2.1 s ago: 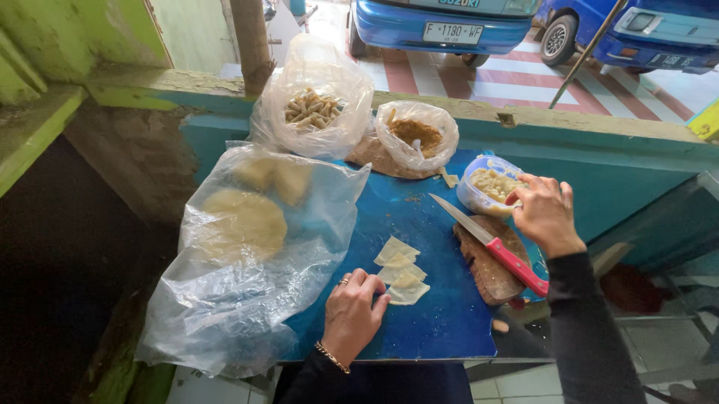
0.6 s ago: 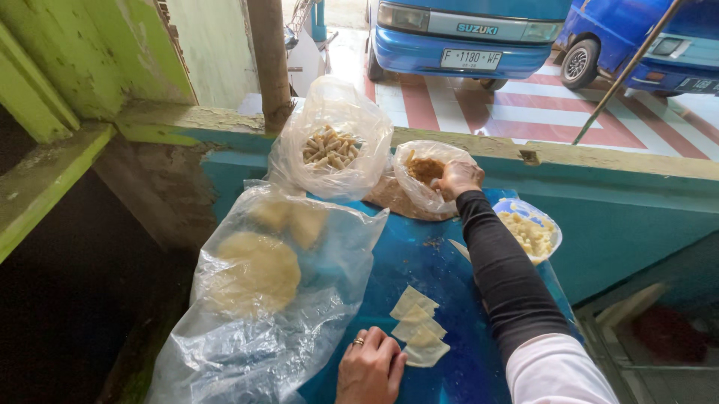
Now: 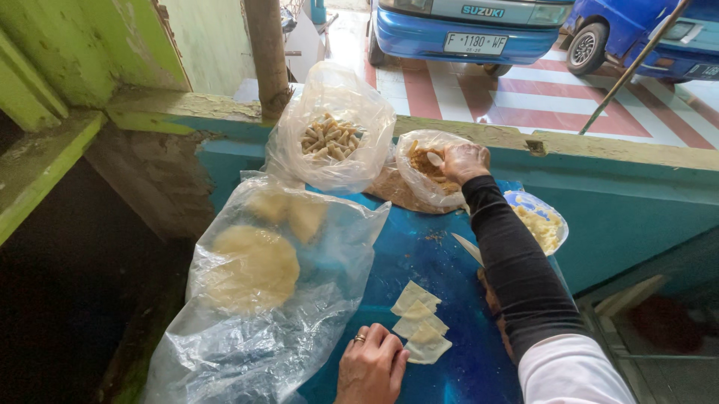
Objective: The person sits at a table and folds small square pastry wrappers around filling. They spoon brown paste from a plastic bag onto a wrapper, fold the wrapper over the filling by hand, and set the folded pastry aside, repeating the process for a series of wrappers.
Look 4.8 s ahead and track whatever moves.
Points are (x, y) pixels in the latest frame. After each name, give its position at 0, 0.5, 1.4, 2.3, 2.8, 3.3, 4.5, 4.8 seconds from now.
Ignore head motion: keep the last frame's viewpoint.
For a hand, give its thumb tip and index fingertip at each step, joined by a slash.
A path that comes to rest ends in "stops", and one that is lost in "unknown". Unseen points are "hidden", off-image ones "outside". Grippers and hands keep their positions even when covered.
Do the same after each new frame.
small white plastic spoon: (436, 159) (440, 162) (449, 168) (444, 314) (436, 333) (439, 331) (432, 173) (432, 173)
left hand: (405, 354)/(396, 353) (405, 351)/(396, 351) (406, 352)/(396, 350) (402, 337)/(394, 337) (400, 335)/(392, 333) (417, 341)/(414, 324) (404, 336)/(395, 331) (405, 335)/(399, 331)
right hand: (439, 166)/(446, 159) (445, 176)/(441, 176) (463, 166)/(457, 173) (468, 313)/(467, 327) (459, 336)/(456, 332) (472, 339)/(465, 332) (439, 327)/(445, 324) (437, 323)/(441, 318)

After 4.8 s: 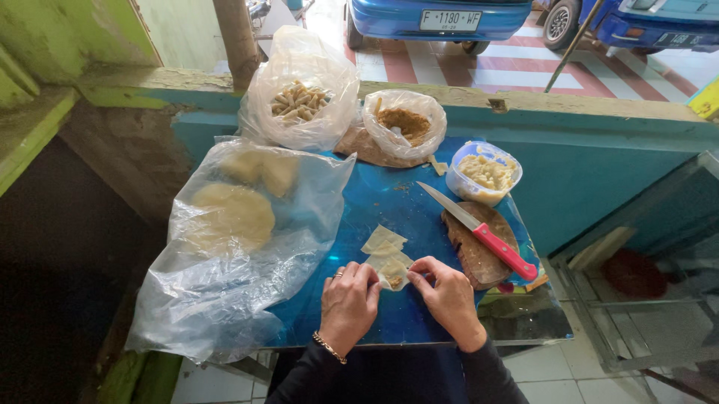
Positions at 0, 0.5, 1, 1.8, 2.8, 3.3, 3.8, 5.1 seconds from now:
left hand: (380, 286)/(374, 283) (391, 285)/(390, 275) (392, 281)/(376, 280) (387, 290)/(384, 281) (386, 274)/(383, 274) (388, 279)/(386, 277) (384, 272)/(380, 272) (380, 268)/(379, 267)
right hand: (409, 273)/(413, 270) (406, 285)/(402, 271) (407, 285)/(405, 267) (408, 286)/(402, 267) (391, 281)/(397, 276) (396, 277)/(398, 272) (393, 283)/(397, 277) (402, 271)/(396, 261)

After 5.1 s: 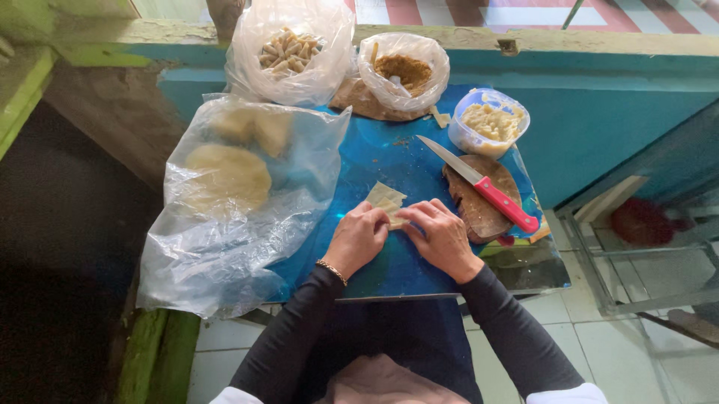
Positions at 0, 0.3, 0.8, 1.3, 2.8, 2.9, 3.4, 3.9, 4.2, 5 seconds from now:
pale pastry wrapper: (394, 223) (387, 225) (393, 222) (389, 224) (382, 221) (384, 220) (383, 214) (345, 116) (320, 51) hidden
pale pastry wrapper: (391, 210) (391, 210) (391, 210) (391, 210) (391, 210) (391, 210) (391, 210) (379, 218) stops
left hand: (384, 224)/(383, 223) (383, 223)/(380, 219) (388, 219)/(383, 220) (388, 219)/(383, 215) (379, 217)/(373, 215) (380, 216)/(374, 214) (379, 212)/(374, 210) (378, 186)/(371, 184) (316, 50)/(315, 47) (377, 235)/(372, 226)
right hand: (405, 226)/(400, 216) (401, 230)/(394, 224) (409, 226)/(400, 220) (412, 230)/(396, 221) (401, 242)/(381, 232) (402, 242)/(381, 232) (402, 241)/(382, 231) (401, 240)/(383, 230) (407, 243)/(386, 232) (395, 230)/(394, 219)

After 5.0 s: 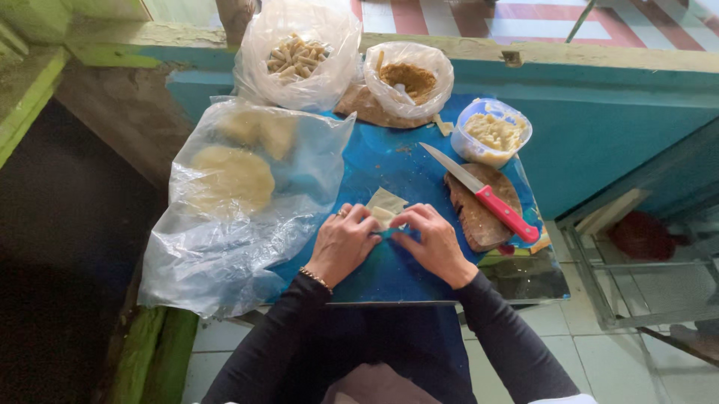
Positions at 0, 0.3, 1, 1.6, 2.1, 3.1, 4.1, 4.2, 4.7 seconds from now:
pale pastry wrapper: (383, 219) (383, 222) (383, 236) stops
left hand: (379, 239)/(374, 231) (377, 235)/(374, 232) (372, 260)/(369, 254) (372, 255)/(365, 255) (371, 255)/(365, 251) (378, 276)/(374, 268) (372, 293)/(372, 290) stops
right hand: (397, 236)/(396, 224) (398, 235)/(397, 229) (504, 172)/(505, 148) (522, 157)/(510, 152) (415, 233)/(379, 215) (444, 138)/(432, 132) (414, 115)/(419, 112) (414, 112)/(418, 110) (409, 107)/(416, 105)

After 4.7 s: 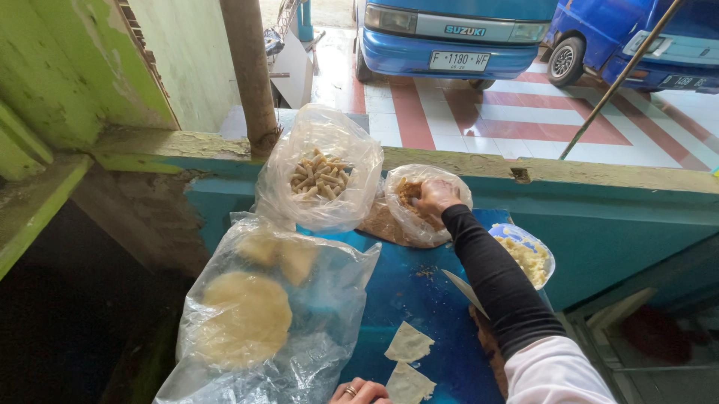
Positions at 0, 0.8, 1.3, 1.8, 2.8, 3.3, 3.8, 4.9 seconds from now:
small white plastic spoon: (422, 204) (428, 206) (438, 212) (414, 368) (409, 380) (453, 251) (426, 217) (426, 217)
pale pastry wrapper: (409, 384) (409, 384) (409, 384) (409, 384) (401, 383) (411, 382) (410, 381) (398, 373)
left hand: outside outside (378, 398)/(377, 393) (380, 385)/(373, 380) (379, 381)/(376, 372) (394, 385)/(394, 380) (399, 394)/(403, 383) (396, 379)/(394, 375)
right hand: (418, 202)/(424, 199) (429, 202)/(424, 201) (452, 213)/(445, 208) (429, 363)/(420, 351) (450, 386)/(424, 373) (480, 257)/(474, 252) (429, 330)/(432, 328) (406, 381)/(407, 373)

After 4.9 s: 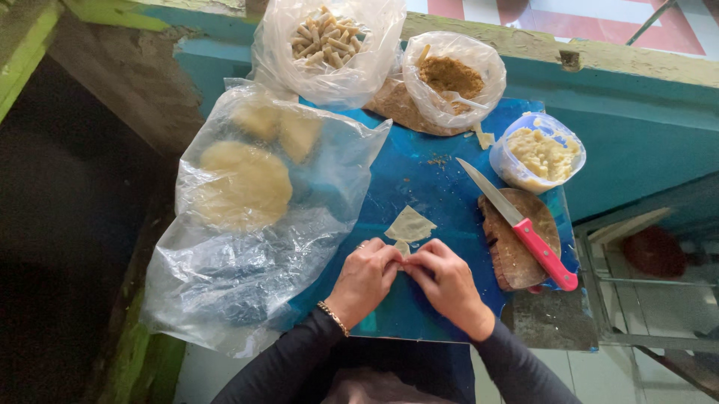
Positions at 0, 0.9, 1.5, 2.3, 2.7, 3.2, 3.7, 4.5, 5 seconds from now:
small white plastic spoon: (453, 98) (453, 98) (453, 98) (453, 98) (453, 98) (453, 98) (453, 98) (448, 101) (471, 93)
pale pastry wrapper: (401, 255) (404, 258) (406, 256) (405, 264) (403, 254) (396, 239) (481, 10) hidden hidden
left hand: (397, 264)/(396, 261) (402, 267)/(397, 266) (399, 263)/(396, 262) (404, 273)/(398, 269) (397, 268)/(397, 260) (392, 242)/(391, 240) (395, 259)/(391, 253) (395, 235)/(386, 231) (389, 239)/(383, 236)
right hand: (407, 267)/(409, 260) (408, 265)/(411, 260) (409, 266)/(413, 252) (410, 271)/(418, 260) (417, 268)/(410, 253) (406, 243)/(404, 236) (473, 36)/(475, 20) (463, 95)/(455, 94) (496, 93)/(488, 94)

